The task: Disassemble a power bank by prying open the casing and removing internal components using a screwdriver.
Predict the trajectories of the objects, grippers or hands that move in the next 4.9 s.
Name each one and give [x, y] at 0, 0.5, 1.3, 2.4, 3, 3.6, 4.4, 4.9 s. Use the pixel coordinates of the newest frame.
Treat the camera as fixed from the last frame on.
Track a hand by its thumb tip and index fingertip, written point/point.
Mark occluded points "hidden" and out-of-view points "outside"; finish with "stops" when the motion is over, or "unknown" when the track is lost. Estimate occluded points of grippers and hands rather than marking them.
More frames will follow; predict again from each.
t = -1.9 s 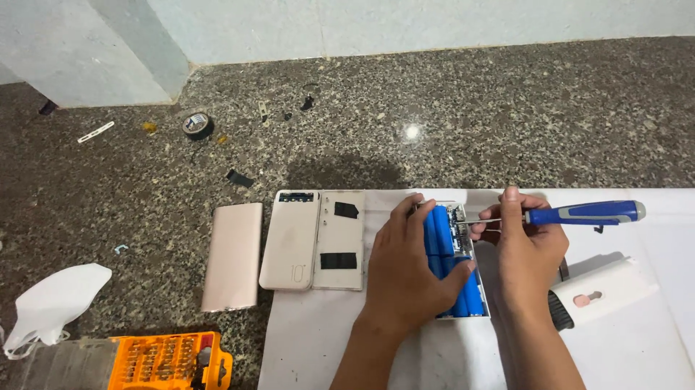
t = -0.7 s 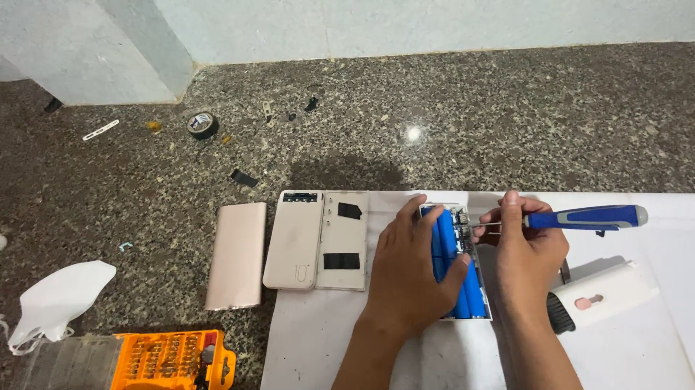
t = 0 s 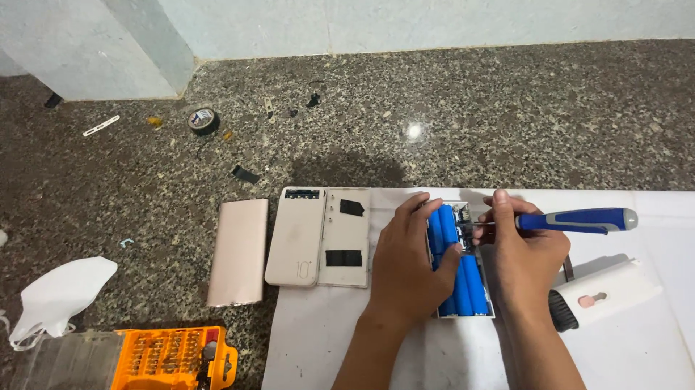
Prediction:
blue battery cell: [448, 227] [448, 227] [448, 227] [448, 229] [449, 231] [437, 216] [337, 331] [336, 331]
left hand: [455, 246]/[439, 202] [439, 235]/[436, 200] [462, 249]/[443, 205] [461, 249]/[442, 205] [464, 253]/[451, 204] [461, 238]/[420, 185] [352, 355]/[324, 282] [344, 350]/[330, 285]
right hand: [502, 190]/[492, 209] [525, 195]/[490, 210] [508, 201]/[518, 205] [505, 200]/[516, 204] [505, 200]/[519, 203] [510, 197]/[520, 207] stops

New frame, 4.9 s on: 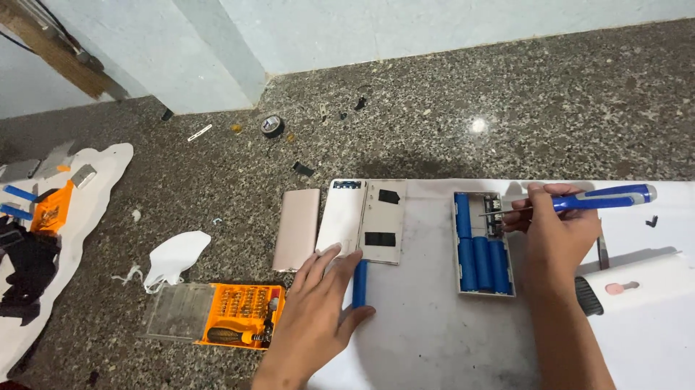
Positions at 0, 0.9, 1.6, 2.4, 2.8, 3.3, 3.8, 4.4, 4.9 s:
blue and grey screwdriver: [576, 202] [556, 199] [560, 201] [565, 201] [564, 201] [569, 202] [578, 195] [564, 195] [564, 194]
blue battery cell: [463, 216] [464, 216] [465, 217] [385, 287] [373, 286] [382, 283] [394, 277] stops
blue battery cell: [468, 264] [468, 264] [468, 264] [468, 264] [468, 264] [468, 264] [472, 265] [478, 262] [389, 283]
left hand: [371, 307]/[361, 254] [479, 229]/[461, 193] [483, 238]/[467, 185] [397, 320]/[386, 255] [382, 316]/[370, 252] [451, 331]/[428, 246] [493, 300]/[478, 227] [477, 268]/[468, 221] [394, 283]/[388, 252]
right hand: [534, 186]/[545, 193] [506, 192]/[517, 191] [508, 192]/[520, 191] [523, 188]/[524, 196] [519, 188]/[522, 195] [527, 191]/[538, 193] [544, 188]/[546, 185] [537, 187]/[534, 187] [536, 185]/[534, 185]

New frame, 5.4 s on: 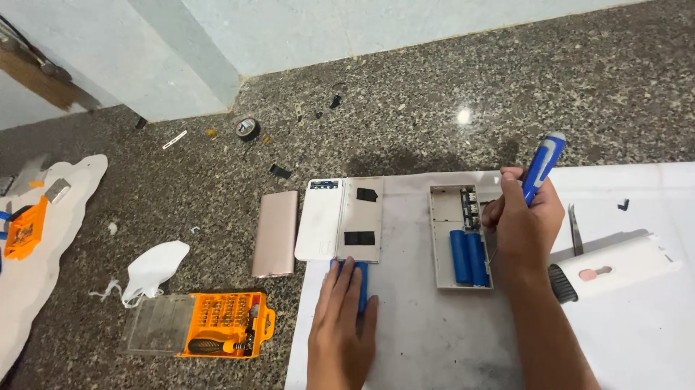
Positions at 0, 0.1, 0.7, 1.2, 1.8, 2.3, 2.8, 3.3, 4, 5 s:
blue and grey screwdriver: [532, 183] [531, 184] [536, 185] [536, 184] [536, 182] [535, 183] [549, 186] [559, 190] [559, 187] [567, 192]
blue battery cell: [460, 257] [460, 257] [460, 257] [465, 261] [384, 284] [369, 283] stops
blue battery cell: [477, 259] [477, 259] [477, 259] [477, 259] [477, 259] [477, 259] [477, 259] [474, 267] [392, 285] [384, 286]
left hand: [374, 300]/[359, 269] [372, 299]/[358, 268] [445, 294]/[419, 242] [484, 291]/[470, 225] [395, 289]/[388, 260] [378, 279]/[354, 249] [479, 272]/[458, 229] [489, 275]/[485, 238] [404, 277]/[395, 250] [477, 240]/[474, 188]
right hand: [507, 178]/[502, 177] [506, 178]/[502, 177] [509, 177]/[507, 176] [517, 173]/[504, 176] [517, 172]/[503, 175] [515, 173]/[502, 175] [534, 172]/[517, 176] [547, 172]/[528, 176] [546, 171]/[530, 176] [577, 173]/[536, 175]

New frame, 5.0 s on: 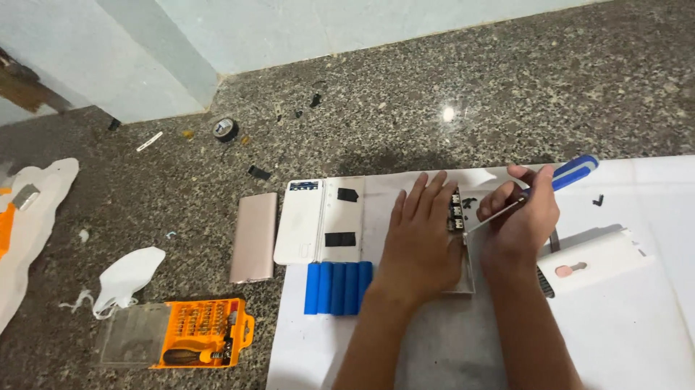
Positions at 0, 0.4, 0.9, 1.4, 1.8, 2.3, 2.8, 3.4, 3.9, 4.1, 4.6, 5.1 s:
blue and grey screwdriver: [543, 187] [544, 191] [546, 186] [548, 190] [537, 192] [524, 198] [520, 194] [526, 187] [528, 190] [528, 193] [526, 202] [529, 208]
white power bank casing: [444, 241] [447, 243] [449, 238] [423, 234] [421, 234] [424, 234] [425, 235] [425, 234] [427, 235] [427, 236] [426, 236] [428, 242]
circuit board with USB ports: [456, 211] [453, 213] [447, 206] [414, 201] [411, 202] [415, 203] [415, 204] [415, 203] [417, 203] [416, 202] [418, 203] [419, 209]
left hand: [456, 237]/[452, 184] [456, 237]/[449, 185] [441, 221]/[431, 176] [397, 209]/[408, 183] [398, 211]/[405, 186] [400, 209]/[409, 187] stops
right hand: [552, 168]/[513, 170] [562, 172]/[514, 172] [542, 161]/[512, 173] [543, 168]/[515, 192] [514, 180]/[504, 193] [496, 186]/[491, 199] [485, 184]/[477, 198] [496, 181]/[485, 194] [497, 182]/[486, 197] [496, 181]/[486, 197] [498, 190]/[494, 203] [499, 197]/[495, 208]

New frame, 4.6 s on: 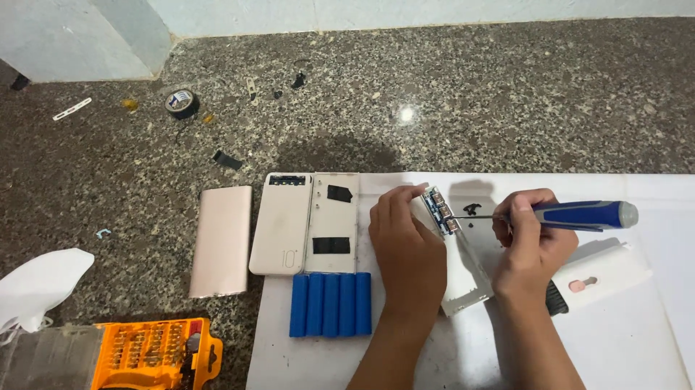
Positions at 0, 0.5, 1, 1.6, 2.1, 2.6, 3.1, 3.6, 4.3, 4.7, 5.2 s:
blue and grey screwdriver: [552, 216] [554, 222] [571, 216] [560, 220] [542, 223] [554, 221] [558, 218] [550, 217] [524, 216] [536, 216] [549, 216]
white power bank casing: [450, 250] [451, 257] [450, 260] [444, 253] [445, 244] [452, 227] stops
circuit board with USB ports: [441, 212] [441, 218] [439, 221] [425, 213] [425, 205] [429, 196] [429, 197] [429, 197] [429, 195] [429, 193] [430, 199]
left hand: [410, 222]/[424, 192] [406, 220]/[424, 192] [405, 221]/[426, 196] [397, 206]/[409, 192] [397, 204]/[407, 192] [404, 210]/[410, 185] [405, 212]/[408, 186] [405, 211]/[407, 185] [411, 214]/[408, 186] [427, 208]/[429, 196] [419, 209]/[400, 184]
right hand: [521, 201]/[513, 215] [521, 208]/[515, 220] [550, 184]/[523, 209] [528, 190]/[520, 223] [513, 187]/[499, 223] [529, 182]/[510, 214] [532, 181]/[511, 210] [522, 181]/[504, 210] [482, 181]/[474, 199] [505, 177]/[489, 204] [521, 175]/[508, 183]

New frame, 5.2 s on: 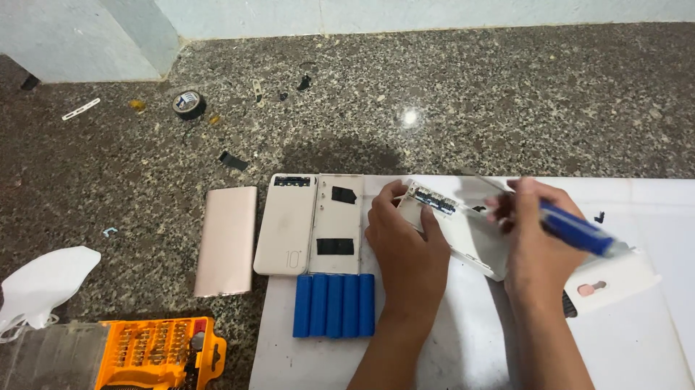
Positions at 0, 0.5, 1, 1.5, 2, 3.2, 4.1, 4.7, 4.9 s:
blue and grey screwdriver: [554, 220] [490, 222] [491, 228] [484, 237] [524, 226] [516, 221] [523, 213] [553, 223] [550, 225]
circuit board with USB ports: [434, 202] [436, 202] [433, 199] [429, 200] [452, 194] [451, 204] [288, 307] [290, 317] [291, 321]
left hand: [423, 212]/[405, 186] [420, 217]/[398, 184] [419, 216]/[400, 185] [422, 215]/[409, 185] [430, 206]/[414, 184] [437, 201]/[430, 194] [284, 287]/[272, 265] [331, 258]/[329, 240] [419, 214]/[407, 184]
right hand: [526, 178]/[512, 186] [438, 225]/[450, 199] [449, 221]/[450, 205] [445, 219]/[451, 215] [467, 207]/[490, 197] [460, 213]/[489, 198] [499, 193]/[501, 192] [549, 183]/[508, 176] [555, 184]/[497, 188]

